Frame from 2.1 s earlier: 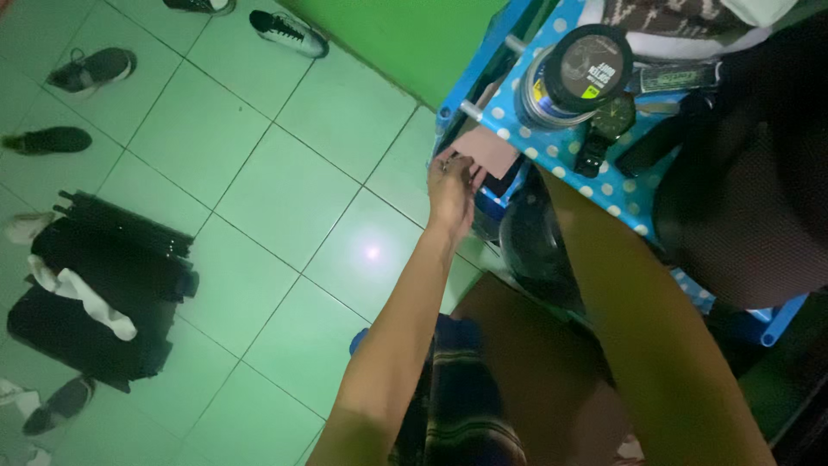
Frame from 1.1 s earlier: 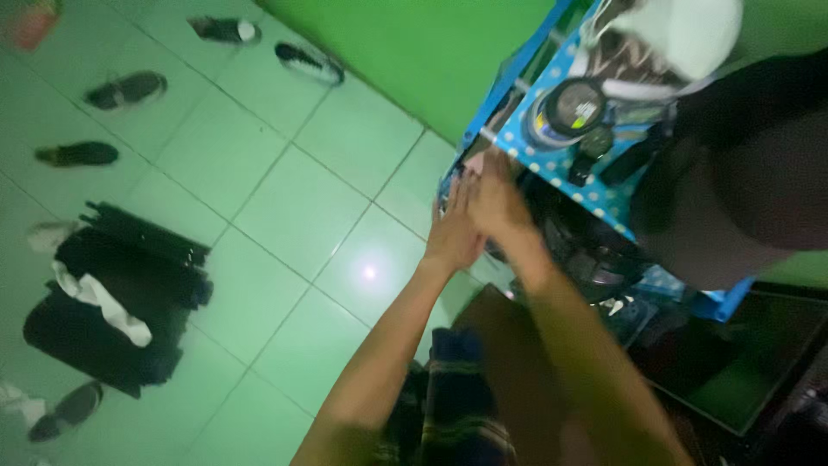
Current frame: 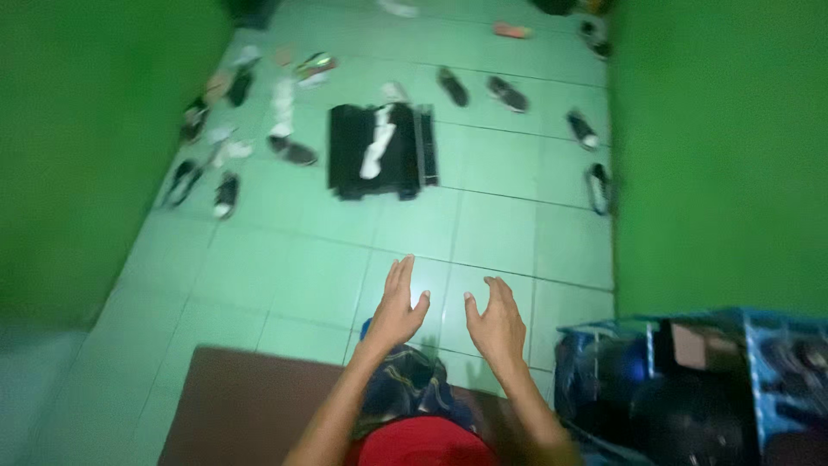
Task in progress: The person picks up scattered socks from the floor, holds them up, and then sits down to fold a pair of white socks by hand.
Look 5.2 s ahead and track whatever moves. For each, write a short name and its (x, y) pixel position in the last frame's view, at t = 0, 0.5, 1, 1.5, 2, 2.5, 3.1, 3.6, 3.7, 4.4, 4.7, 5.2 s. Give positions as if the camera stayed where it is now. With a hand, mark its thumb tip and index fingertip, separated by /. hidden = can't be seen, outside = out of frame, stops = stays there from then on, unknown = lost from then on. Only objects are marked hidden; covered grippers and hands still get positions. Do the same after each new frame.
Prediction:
left hand: (425, 295)/(408, 258) (276, 328)/(248, 298) (161, 322)/(140, 292) (145, 231)/(124, 209) (126, 166)/(108, 147) (52, 125)/(36, 106) (45, 73)/(33, 60) (54, 30)/(41, 20) (46, 20)/(41, 12) outside outside outside
right hand: (467, 297)/(489, 280) (308, 324)/(317, 293) (176, 319)/(190, 293) (166, 219)/(177, 202) (136, 162)/(149, 146) (83, 112)/(98, 107) (89, 55)/(101, 52) (105, 29)/(118, 27) (94, 15)/(106, 14) (124, 4)/(142, 10) outside outside

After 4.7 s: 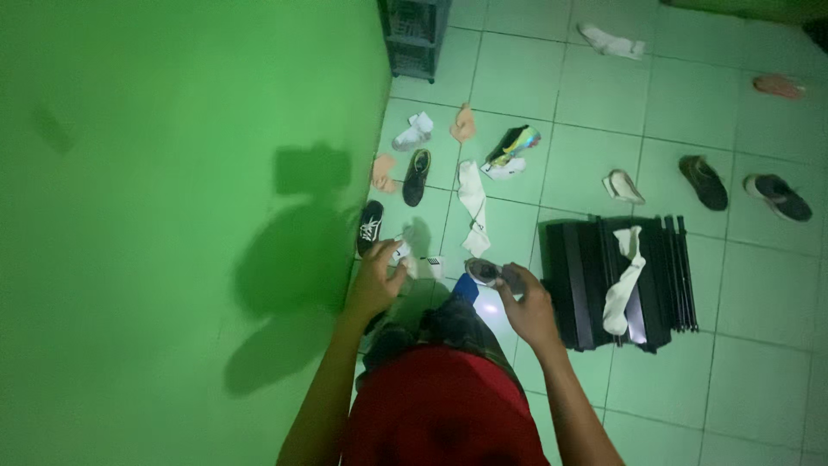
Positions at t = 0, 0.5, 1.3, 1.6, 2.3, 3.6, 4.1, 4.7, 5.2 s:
peach sock: (383, 172) (383, 172) (383, 172) (383, 172) (429, 199) (464, 186) (418, 150) (432, 152) (429, 170)
left hand: (404, 265)/(400, 242) (421, 220)/(413, 207) (425, 235)/(420, 237) (424, 237)/(419, 235) (431, 194)/(425, 185) (463, 115)/(481, 114) (419, 93)/(429, 99) (433, 106)/(440, 118) (430, 139)/(435, 147)
right hand: (498, 281)/(511, 265) (513, 223)/(518, 209) (504, 258)/(509, 252) (484, 274)/(484, 268) (505, 245)/(511, 240) (496, 215)/(490, 222) (492, 218)/(490, 217) (491, 180)/(497, 183) (467, 169)/(469, 165)

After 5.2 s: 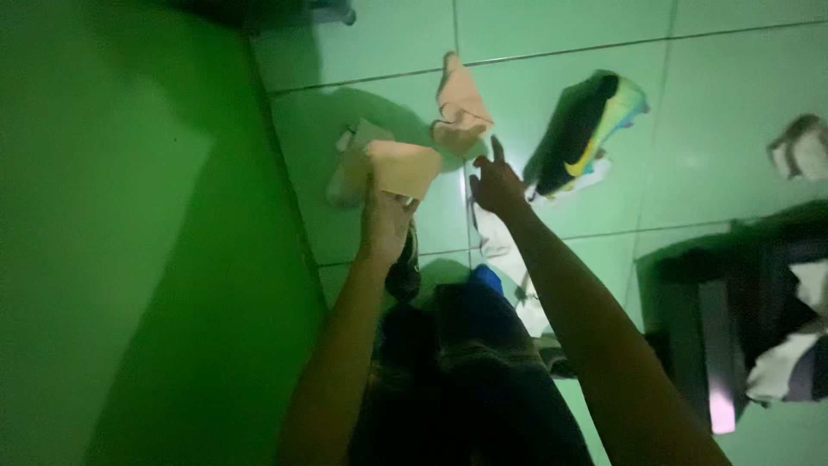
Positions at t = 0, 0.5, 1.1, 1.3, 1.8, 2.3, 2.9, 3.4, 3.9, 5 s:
peach sock: (401, 168) (389, 185) (377, 204) (385, 235) outside hidden hidden hidden hidden hidden
peach sock: (462, 109) (456, 123) (474, 158) (497, 229) hidden hidden hidden hidden hidden hidden
left hand: (378, 174)/(397, 164) (366, 192)/(385, 184) (357, 203)/(377, 201) (360, 244)/(376, 227) outside unknown
right hand: (475, 179)/(479, 165) (467, 171)/(475, 157) (464, 194)/(473, 186) (498, 260)/(498, 248) outside unknown

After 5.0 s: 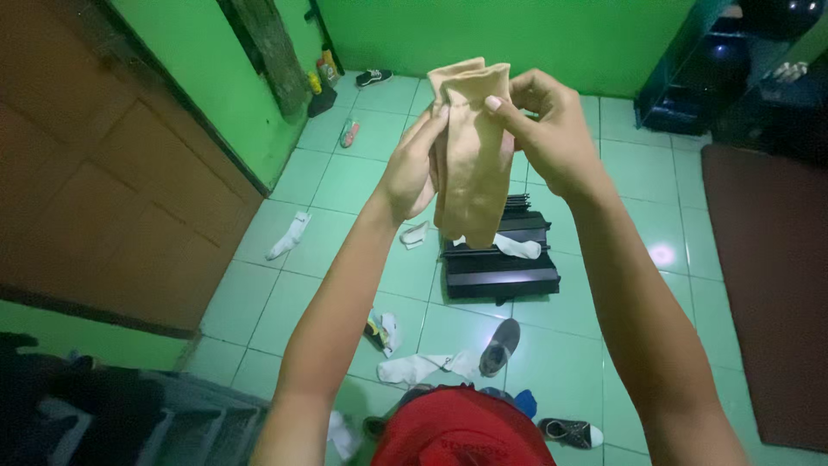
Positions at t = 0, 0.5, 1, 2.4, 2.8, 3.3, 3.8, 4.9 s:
peach sock: (442, 142) (525, 167) (639, 177) (776, 218) outside outside outside outside
peach sock: (476, 158) (559, 160) (667, 177) (798, 227) outside outside outside outside
left hand: (438, 108)/(469, 93) (533, 105)/(573, 102) (660, 141)/(677, 126) (795, 201)/outside outside outside outside outside
right hand: (487, 100)/(493, 97) (588, 93)/(579, 99) (723, 134)/(734, 126) (798, 221)/(785, 216) outside outside outside outside

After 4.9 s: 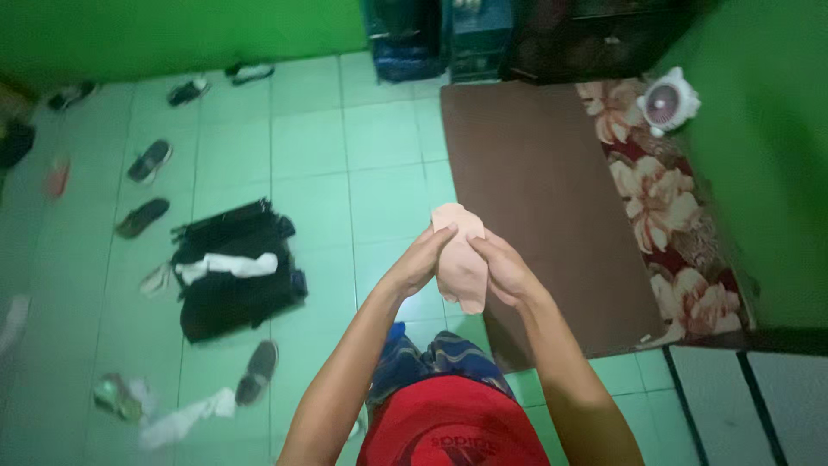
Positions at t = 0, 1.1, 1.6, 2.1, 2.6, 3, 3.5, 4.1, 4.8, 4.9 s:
peach sock: (453, 263) (405, 221) (398, 216) (391, 219) (391, 231) (388, 220) (388, 238) (396, 226) (397, 229) (407, 231)
peach sock: (462, 259) (428, 237) (407, 223) (399, 222) (400, 231) (396, 219) (394, 236) (401, 223) (401, 224) (412, 227)
left hand: (452, 226)/(464, 218) (397, 236)/(407, 217) (384, 217)/(398, 203) (378, 213)/(393, 201) (375, 211)/(392, 204) (375, 200)/(380, 187) (359, 200)/(371, 197) (391, 227)/(387, 187) (385, 216)/(384, 196) (393, 215)/(392, 195)
right hand: (472, 235)/(454, 227) (432, 211)/(428, 195) (415, 208)/(412, 201) (409, 199)/(406, 192) (407, 194)/(403, 187) (412, 191)/(410, 178) (394, 218)/(379, 213) (410, 215)/(402, 191) (413, 221)/(419, 211) (419, 219)/(429, 214)

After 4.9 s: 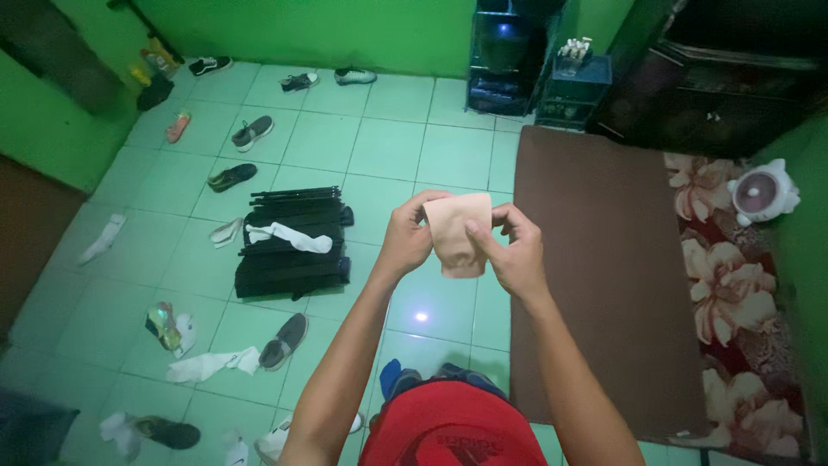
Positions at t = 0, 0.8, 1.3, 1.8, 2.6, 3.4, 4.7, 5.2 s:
peach sock: (455, 234) (493, 236) (448, 183) (388, 141) (462, 52) outside outside outside
peach sock: (461, 232) (498, 234) (452, 180) (391, 138) (466, 49) outside outside outside
left hand: (447, 217)/(452, 199) (480, 221)/(484, 205) (439, 175)/(446, 153) (364, 129)/(381, 125) (455, 37)/(452, 28) outside outside outside
right hand: (469, 225)/(480, 224) (518, 225)/(530, 205) (471, 159)/(478, 137) (401, 109)/(409, 94) (484, 5)/(462, 11) outside outside outside

